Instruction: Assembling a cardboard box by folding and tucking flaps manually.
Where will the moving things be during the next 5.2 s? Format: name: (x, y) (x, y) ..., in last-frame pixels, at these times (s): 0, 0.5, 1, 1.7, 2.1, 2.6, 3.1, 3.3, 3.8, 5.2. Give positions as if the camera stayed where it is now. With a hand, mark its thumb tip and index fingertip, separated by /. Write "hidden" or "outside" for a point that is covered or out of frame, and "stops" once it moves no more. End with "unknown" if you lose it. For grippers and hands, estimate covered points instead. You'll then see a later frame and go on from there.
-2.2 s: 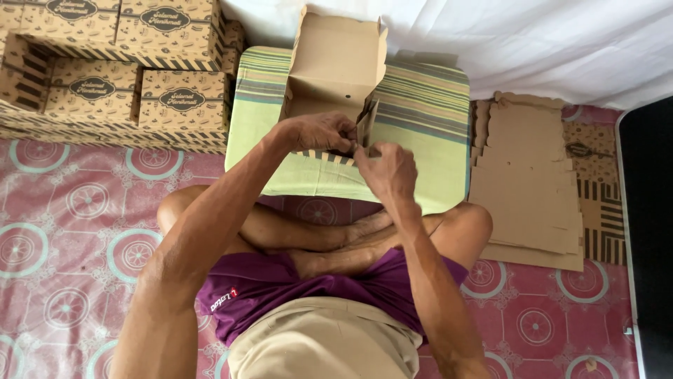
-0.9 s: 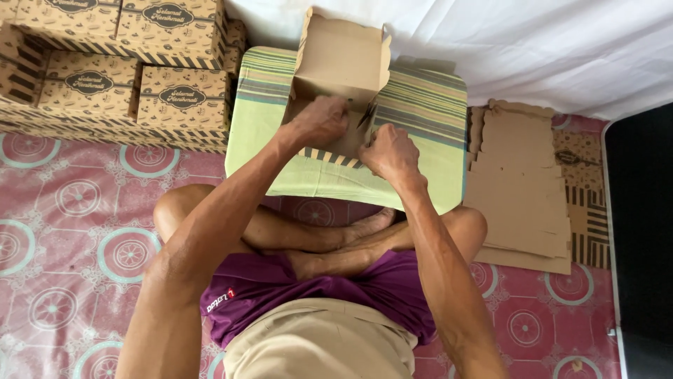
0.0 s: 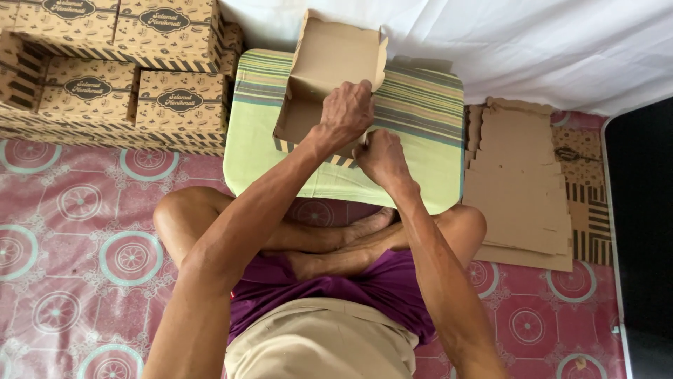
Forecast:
left hand: (373, 99)/(363, 101) (365, 117)/(355, 121) (360, 118)/(355, 120) (357, 118)/(351, 123) (357, 118)/(351, 123) (357, 118)/(353, 123) (358, 120)/(354, 123) (356, 118)/(353, 122) (355, 120)/(353, 122) (353, 124)/(345, 129)
right hand: (363, 148)/(370, 162) (351, 153)/(358, 164) (370, 128)/(367, 130) (370, 130)/(368, 134) (366, 125)/(366, 129) (361, 122)/(364, 129) (359, 121)/(362, 126) (357, 122)/(361, 128) (358, 120)/(361, 127) (363, 120)/(361, 125)

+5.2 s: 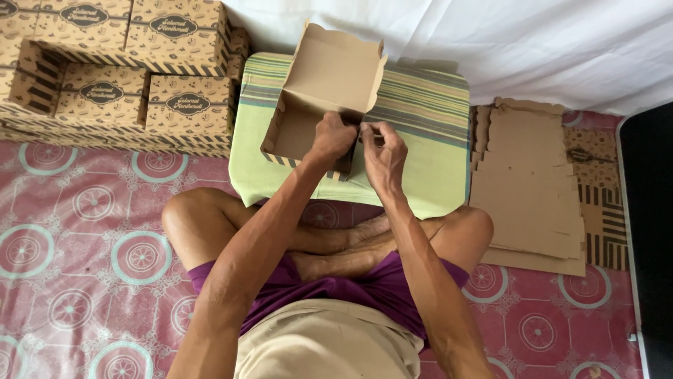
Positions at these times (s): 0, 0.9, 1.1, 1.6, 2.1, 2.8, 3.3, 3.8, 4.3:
brown cardboard box with hinged lid: (324, 105) (333, 113) stops
left hand: (356, 125)/(348, 130) (304, 125)/(289, 133) (291, 126)/(287, 133) (289, 122)/(289, 127) (289, 125)/(290, 130) (288, 127)/(292, 127) (297, 151)/(288, 154) (298, 157)/(288, 157) (305, 122)/(278, 127)
right hand: (364, 121)/(362, 126) (367, 125)/(377, 140) (371, 127)/(377, 140) (372, 126)/(378, 138) (374, 124)/(382, 140) (375, 127)/(381, 140) (366, 164)/(386, 173) (370, 167)/(384, 175) (367, 113)/(386, 115)

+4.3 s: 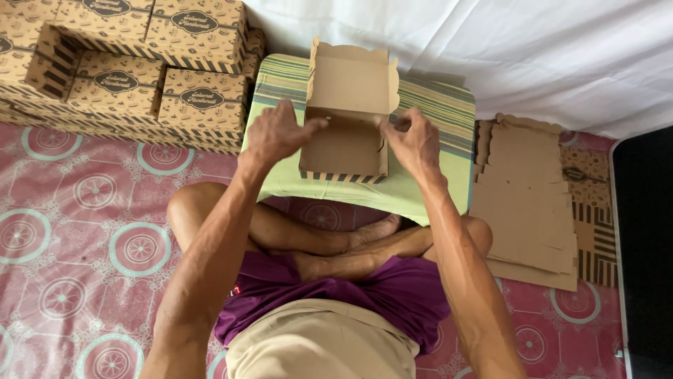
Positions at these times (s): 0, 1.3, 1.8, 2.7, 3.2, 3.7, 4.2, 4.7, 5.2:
brown cardboard box with hinged lid: (348, 116) (349, 107) (362, 103) (327, 116) (346, 122) (341, 118) stops
left hand: (321, 124)/(294, 128) (302, 75)/(303, 78) (308, 106)/(303, 54) (293, 141)/(268, 88) (295, 142)/(307, 108) (305, 142)/(312, 108) (309, 149)/(315, 109) (298, 149)/(297, 145) (297, 146)/(296, 146)
right hand: (380, 119)/(398, 122) (398, 99)/(400, 91) (411, 89)/(423, 87) (386, 107)/(394, 92) (396, 130)/(405, 116) (313, 134)/(312, 124) (306, 137)/(306, 136) (317, 136)/(316, 136) (319, 137)/(315, 141)

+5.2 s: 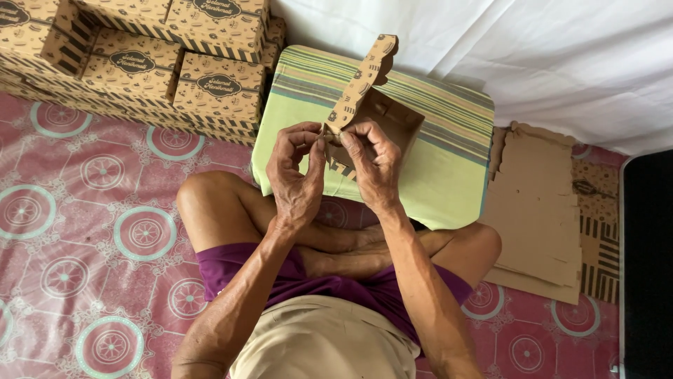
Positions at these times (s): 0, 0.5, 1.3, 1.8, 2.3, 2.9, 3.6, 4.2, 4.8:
left hand: (322, 140)/(321, 141) (323, 137)/(321, 139) (322, 137)/(318, 138) (325, 139)/(322, 140) (321, 141)/(314, 118) (321, 141)/(315, 123) (322, 147)/(319, 145) (320, 147)/(314, 139) (318, 147)/(312, 137)
right hand: (344, 133)/(340, 137) (339, 133)/(338, 136) (341, 131)/(336, 132) (329, 133)/(328, 137) (331, 129)/(327, 136) (339, 137)/(337, 133) (330, 139)/(333, 140) (334, 132)/(332, 134) (332, 137)/(331, 140)

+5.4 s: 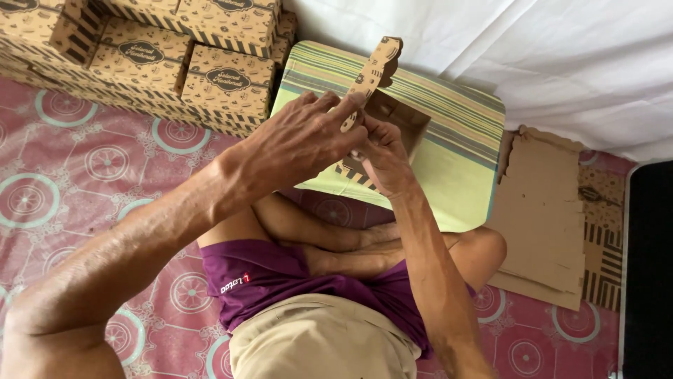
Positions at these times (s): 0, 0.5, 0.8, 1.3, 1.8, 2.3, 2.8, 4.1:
left hand: (323, 132)/(359, 136) (332, 131)/(363, 120) (337, 145)/(324, 88) (337, 144)/(335, 119) (325, 138)/(334, 121) (326, 139)/(337, 124) (344, 131)/(353, 122) (332, 139)/(343, 116)
right hand: (351, 132)/(350, 138) (342, 127)/(349, 139) (337, 128)/(338, 132) (341, 137)/(343, 139) (340, 137)/(346, 139) (342, 133)/(345, 138) (346, 135)/(346, 137) (342, 139)/(347, 145)

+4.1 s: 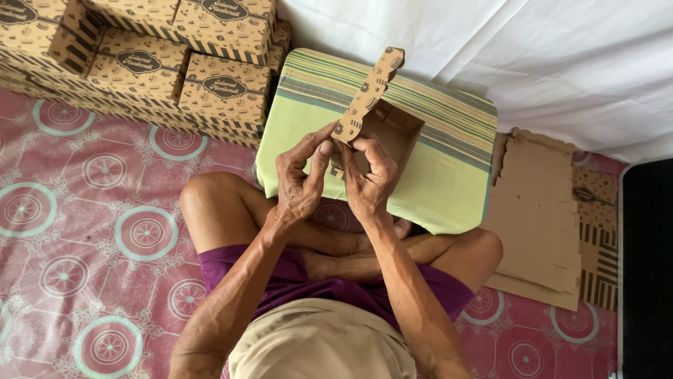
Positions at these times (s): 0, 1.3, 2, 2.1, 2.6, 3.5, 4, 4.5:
brown cardboard box with hinged lid: (373, 121) (368, 122) (349, 124) (350, 122) (349, 118) stops
left hand: (328, 144)/(339, 121) (345, 152)/(327, 118) (304, 99)/(323, 64) (303, 98)/(322, 61) (352, 132)/(338, 113) (395, 128)/(391, 129) (394, 131)/(391, 127) (396, 125)/(394, 123)
right hand: (338, 143)/(343, 150) (410, 118)/(445, 88) (392, 156)/(416, 140) (396, 143)/(418, 129) (413, 117)/(419, 118) (412, 121)/(410, 121) (404, 125)/(405, 124) (407, 127)/(409, 124)

